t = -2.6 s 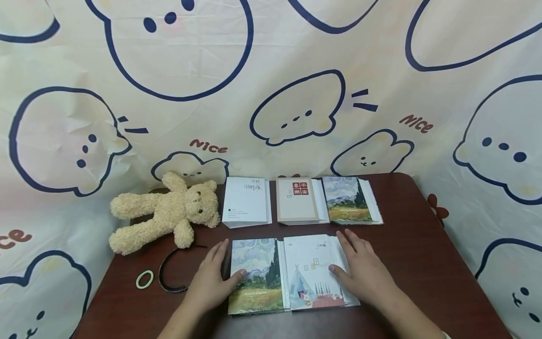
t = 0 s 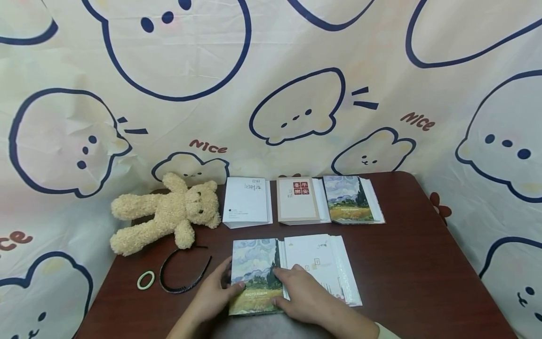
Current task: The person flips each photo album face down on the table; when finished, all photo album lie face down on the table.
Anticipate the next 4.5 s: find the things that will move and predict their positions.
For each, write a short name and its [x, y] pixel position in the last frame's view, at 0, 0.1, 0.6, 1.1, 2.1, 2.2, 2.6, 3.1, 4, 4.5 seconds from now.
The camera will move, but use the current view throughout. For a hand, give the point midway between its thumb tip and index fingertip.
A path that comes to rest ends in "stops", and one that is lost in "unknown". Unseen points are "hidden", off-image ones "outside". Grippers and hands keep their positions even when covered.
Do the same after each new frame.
green photo album with wheat field painting cover: [257, 276] [257, 276] [254, 275] [249, 275] [239, 271] [239, 271] [237, 269] [237, 269] [237, 266] [246, 266]
left hand: [233, 268] [233, 268] [229, 268] [224, 269] [216, 261] [216, 260] [217, 257] [216, 255] [220, 256] [233, 260]
right hand: [265, 285] [265, 285] [260, 287] [255, 287] [243, 288] [241, 289] [237, 289] [230, 282] [237, 263] [247, 260]

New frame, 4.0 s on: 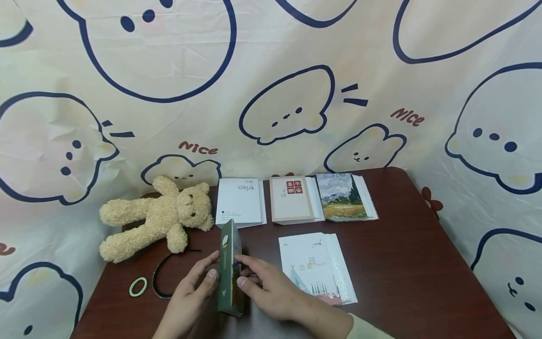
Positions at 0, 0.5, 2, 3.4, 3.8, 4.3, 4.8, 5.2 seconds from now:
green photo album with wheat field painting cover: [230, 269] [239, 269] [264, 270] [256, 272] [250, 275] [244, 276] stops
left hand: [214, 259] [226, 263] [248, 272] [241, 278] [234, 280] stops
right hand: [230, 266] [241, 263] [275, 261] [274, 268] [267, 270] [261, 273] [261, 277] [261, 278]

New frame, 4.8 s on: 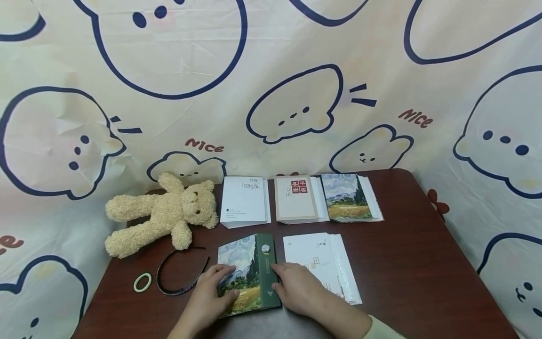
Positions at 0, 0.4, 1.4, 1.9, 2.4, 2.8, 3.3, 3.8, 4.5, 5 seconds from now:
left hand: [233, 280] [235, 280] [235, 278] [238, 277] [249, 270] [262, 267] [273, 269] [281, 272] [289, 276] [288, 274]
right hand: [265, 276] [266, 277] [275, 269] [289, 266] [300, 266] [312, 265] [326, 265] [333, 265] [332, 268] [330, 269]

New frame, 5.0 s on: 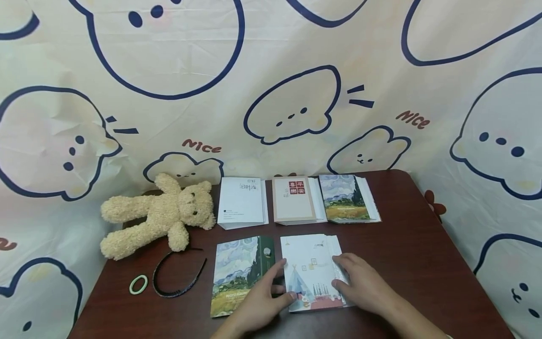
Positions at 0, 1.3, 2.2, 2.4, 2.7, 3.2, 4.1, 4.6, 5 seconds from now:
white and blue photo album with tent illustration: [314, 272] [301, 269] [296, 266] [294, 266] [293, 266] [293, 266] [299, 263] [303, 262] [310, 260]
left hand: [286, 275] [268, 264] [268, 264] [269, 265] [272, 266] [276, 264] [281, 257] [289, 263] [296, 265]
right hand: [328, 270] [311, 270] [303, 268] [301, 269] [300, 269] [298, 270] [300, 265] [304, 260] [311, 254]

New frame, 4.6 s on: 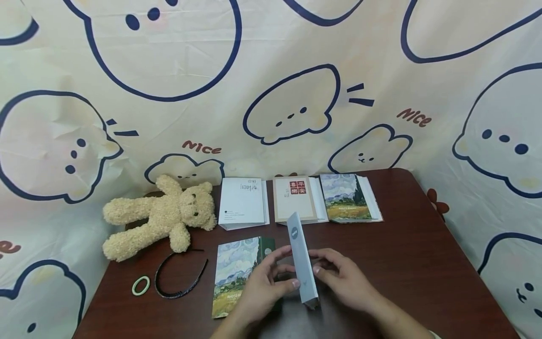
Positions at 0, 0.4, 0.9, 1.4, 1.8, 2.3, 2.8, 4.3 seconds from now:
white and blue photo album with tent illustration: [303, 263] [310, 260] [318, 260] [326, 260] [330, 260] [333, 263] [332, 265] [315, 269]
left hand: [290, 264] [297, 266] [304, 273] [309, 280] [310, 284] [309, 285] [305, 286] [290, 276]
right hand: [305, 260] [311, 255] [320, 249] [333, 248] [340, 247] [345, 248] [346, 253] [332, 269]

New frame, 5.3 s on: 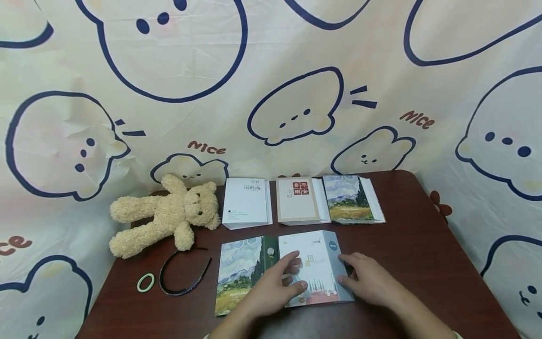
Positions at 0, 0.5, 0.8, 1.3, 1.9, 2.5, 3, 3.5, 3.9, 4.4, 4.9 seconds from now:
left hand: [297, 267] [304, 253] [309, 245] [321, 231] [326, 218] [328, 209] [332, 210] [332, 210] [333, 211] [334, 207] [333, 205]
right hand: [332, 270] [341, 257] [348, 246] [355, 231] [364, 216] [361, 208] [357, 205] [357, 207] [356, 206] [355, 204] [352, 203]

